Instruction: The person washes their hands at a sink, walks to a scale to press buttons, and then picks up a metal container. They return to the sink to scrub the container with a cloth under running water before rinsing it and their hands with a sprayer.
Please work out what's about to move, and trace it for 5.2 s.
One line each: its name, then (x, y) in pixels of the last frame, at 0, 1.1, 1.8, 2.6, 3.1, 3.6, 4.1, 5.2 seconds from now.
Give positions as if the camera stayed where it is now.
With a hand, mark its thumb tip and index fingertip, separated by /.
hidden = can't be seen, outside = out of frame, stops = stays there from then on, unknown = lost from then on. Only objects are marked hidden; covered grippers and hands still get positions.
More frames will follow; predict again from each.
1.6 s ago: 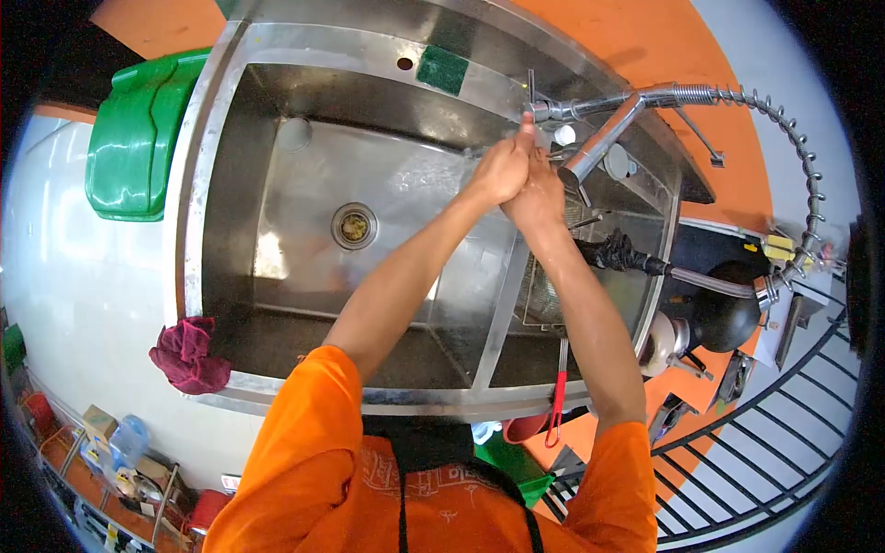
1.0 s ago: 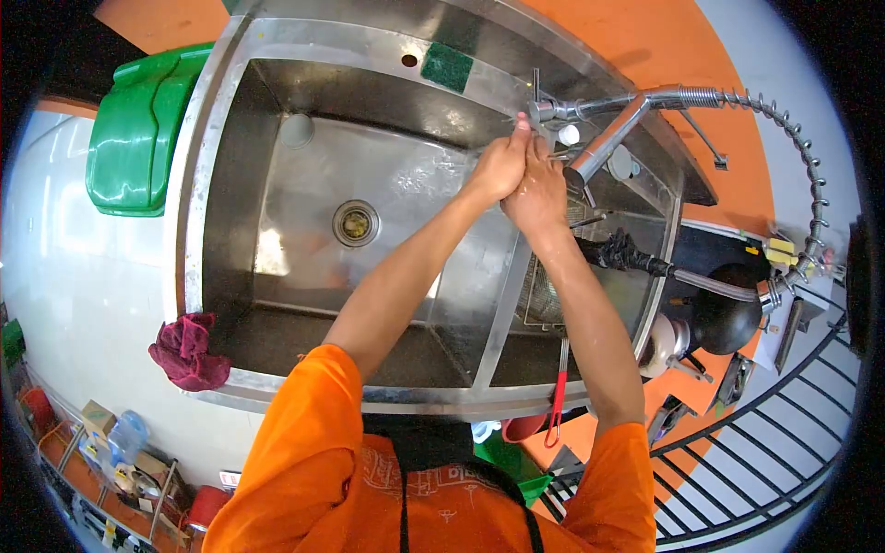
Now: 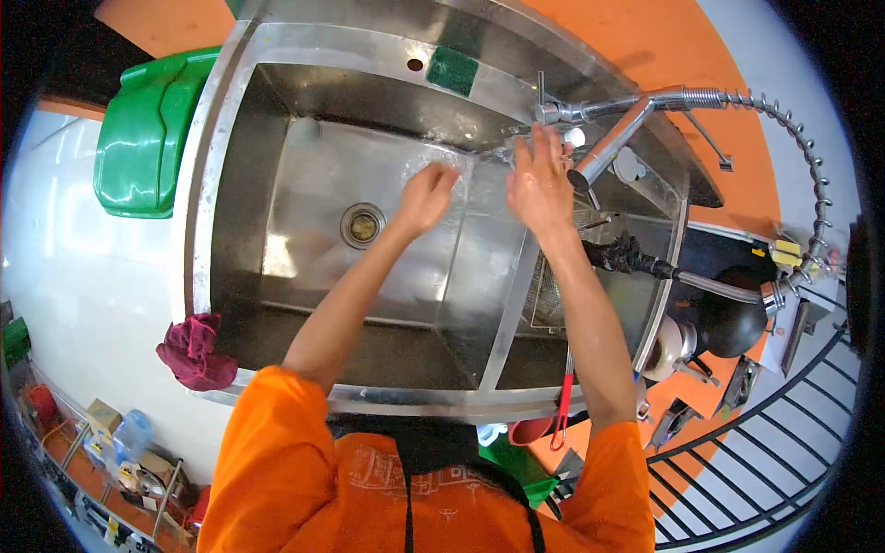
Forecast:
left hand: (451, 173)/(448, 179) (322, 252)/(345, 245) (381, 251)/(384, 238) unknown
right hand: (519, 168)/(521, 141) (408, 234)/(400, 227) (362, 235)/(358, 249) unknown

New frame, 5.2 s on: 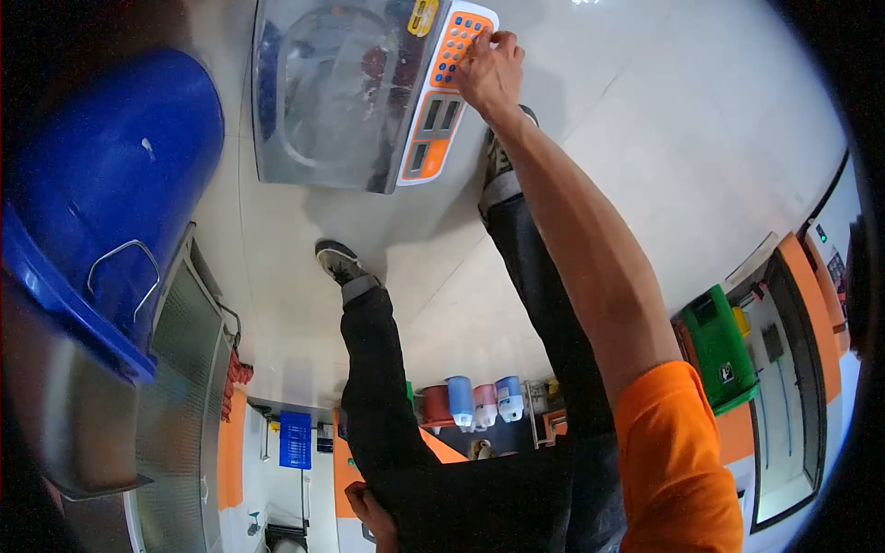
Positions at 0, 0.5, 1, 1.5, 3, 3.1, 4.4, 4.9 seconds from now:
rectangular steel pan: (62, 401) (62, 401) (64, 428) (251, 498) (301, 178) (298, 170) outside (651, 519)
left hand: (367, 492)/(366, 487) (158, 530)/(166, 461) (150, 512)/(141, 467) outside/(309, 551) (257, 334)/(253, 332) (255, 326)/(251, 311) outside outside
right hand: (467, 57)/(483, 30) (582, 208)/(580, 185) (613, 368)/(611, 351) (694, 359)/(681, 331) outside/(451, 536) outside/(450, 536) (451, 527)/(445, 520) (461, 498)/(457, 494)

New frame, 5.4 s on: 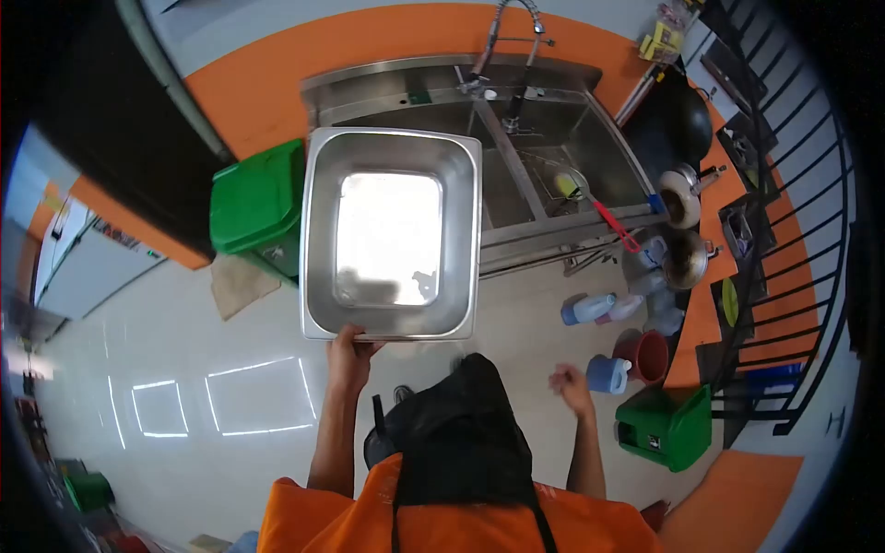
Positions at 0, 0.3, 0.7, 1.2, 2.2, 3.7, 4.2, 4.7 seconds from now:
rectangular steel pan: (391, 235) (406, 177) (417, 183) (441, 188) (446, 159) (447, 171) (446, 177) (443, 179)
small red scrubbing cloth: hidden hidden hidden hidden hidden (575, 198) (575, 198) (531, 202)
yellow sponge: (566, 184) (566, 184) (566, 184) (566, 184) (566, 184) (588, 176) (577, 167) (559, 180)
left hand: (356, 325)/(363, 324) (382, 235)/(386, 235) (407, 222)/(408, 224) (426, 223)/(428, 225) (458, 162)/(462, 171) (424, 209)/(421, 210) (423, 213)/(421, 212) (422, 212)/(411, 215)
right hand: (557, 375)/(554, 370) (504, 153)/(504, 143) (446, 102)/(461, 82) (465, 95)/(460, 99) (493, 147)/(488, 148) (590, 180)/(593, 181) (590, 175)/(585, 181) (576, 199)/(579, 203)

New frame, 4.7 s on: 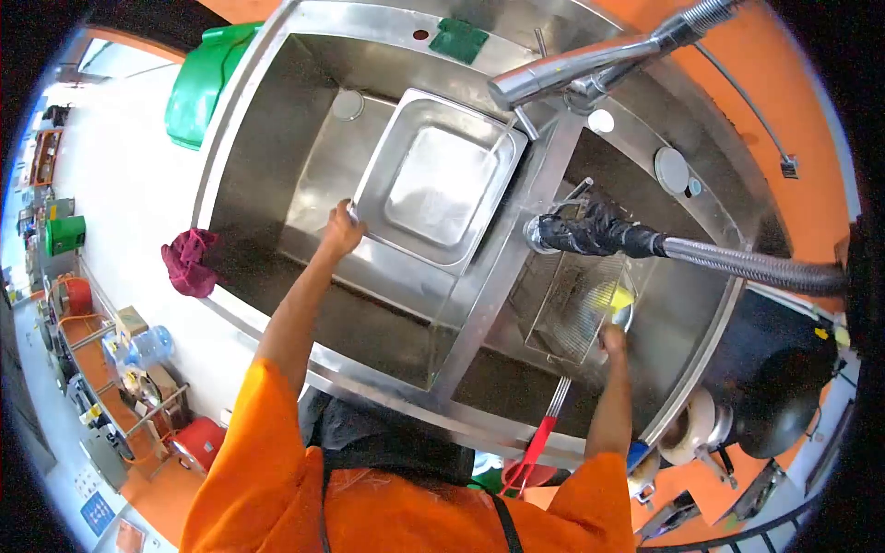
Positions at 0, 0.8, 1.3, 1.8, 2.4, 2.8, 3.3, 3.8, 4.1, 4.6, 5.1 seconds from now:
rectangular steel pan: (438, 180) (361, 201) (347, 182) (358, 192) (370, 195) (366, 199) (365, 193) (365, 190) (375, 189) (402, 211) (385, 231)
small red scrubbing cloth: (530, 298) (375, 229) (362, 220) (380, 206) (334, 206) (301, 206) (341, 153) (350, 135) (375, 129) (373, 156) (336, 197)
left hand: (359, 218)/(349, 210) (304, 242)/(301, 237) (295, 223)/(295, 214) (294, 224)/(292, 217) (293, 213)/(289, 211) (292, 213)/(293, 208) (296, 225)/(301, 210) (300, 226)/(305, 208) (316, 232)/(315, 210) (346, 277)/(350, 267) (293, 260)/(295, 254)
right hand: (604, 324)/(603, 328) (373, 233)/(376, 230) (357, 218)/(358, 215) (369, 210)/(376, 209) (286, 214)/(289, 205) (289, 212)/(291, 195) (325, 177)/(343, 150) (332, 154)/(358, 131) (342, 107)/(354, 111) (334, 138)/(379, 147) (312, 190)/(343, 189)

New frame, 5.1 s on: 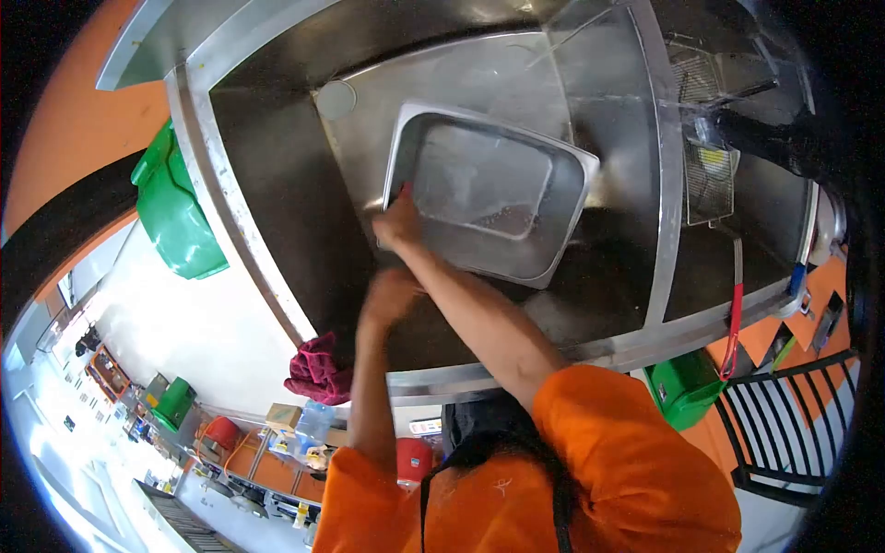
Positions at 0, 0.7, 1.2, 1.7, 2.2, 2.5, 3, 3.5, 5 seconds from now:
rectangular steel pan: (484, 191) (470, 214) (471, 207) (478, 197) (473, 189) (475, 188) (476, 190) (485, 190) (480, 197)
small red scrubbing cloth: (405, 194) (387, 181) (413, 158) (421, 148) (536, 121) (518, 159) (456, 120) (546, 106) (590, 220)
left hand: (421, 290)/(416, 282) (389, 209)/(383, 200) (394, 223)/(372, 202) (403, 219)/(376, 201) (407, 221)/(377, 198) (405, 214)/(377, 194) (405, 214)/(379, 191) (414, 214)/(394, 197) (415, 221)/(399, 202)
right hand: (378, 207)/(407, 181) (380, 193)/(384, 182) (444, 125)/(427, 128) (420, 144)/(427, 140) (506, 124)/(507, 118) (522, 178)/(528, 175) (462, 137)/(451, 120) (520, 123)/(516, 111) (587, 235)/(590, 214)

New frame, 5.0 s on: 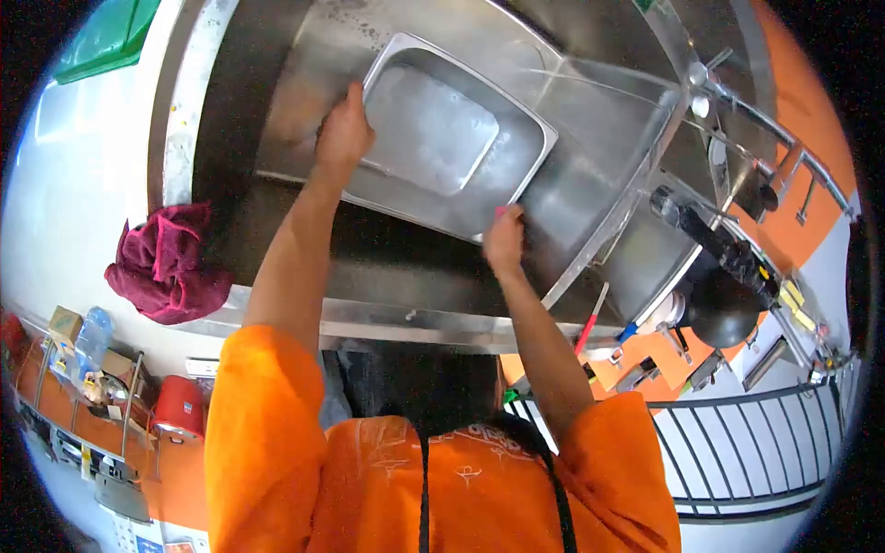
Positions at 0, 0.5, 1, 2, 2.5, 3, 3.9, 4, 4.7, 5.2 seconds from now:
rectangular steel pan: (442, 138) (444, 149) (445, 143) (443, 158) (437, 155) (438, 155) (447, 154) (445, 156) (445, 172) (444, 169)
small red scrubbing cloth: (506, 213) (377, 207) (429, 221) (532, 168) hidden hidden (458, 210) (448, 209) (359, 213) (371, 131)
left hand: (358, 122)/(356, 94) (368, 126)/(371, 96) (367, 131)/(369, 102) (369, 151)/(366, 129) (365, 137)/(364, 120) (368, 148)/(367, 132) (371, 154)/(369, 128) (367, 159)/(365, 136) (367, 149)/(355, 141) (371, 128)/(366, 134)
right hand: (497, 223)/(507, 208) (377, 196)/(378, 200) (421, 209)/(416, 209) (515, 192)/(511, 175) (496, 206)/(495, 189) (516, 193)/(514, 176) (459, 220)/(464, 216) (443, 214)/(450, 213) (359, 222)/(352, 207) (368, 135)/(363, 119)

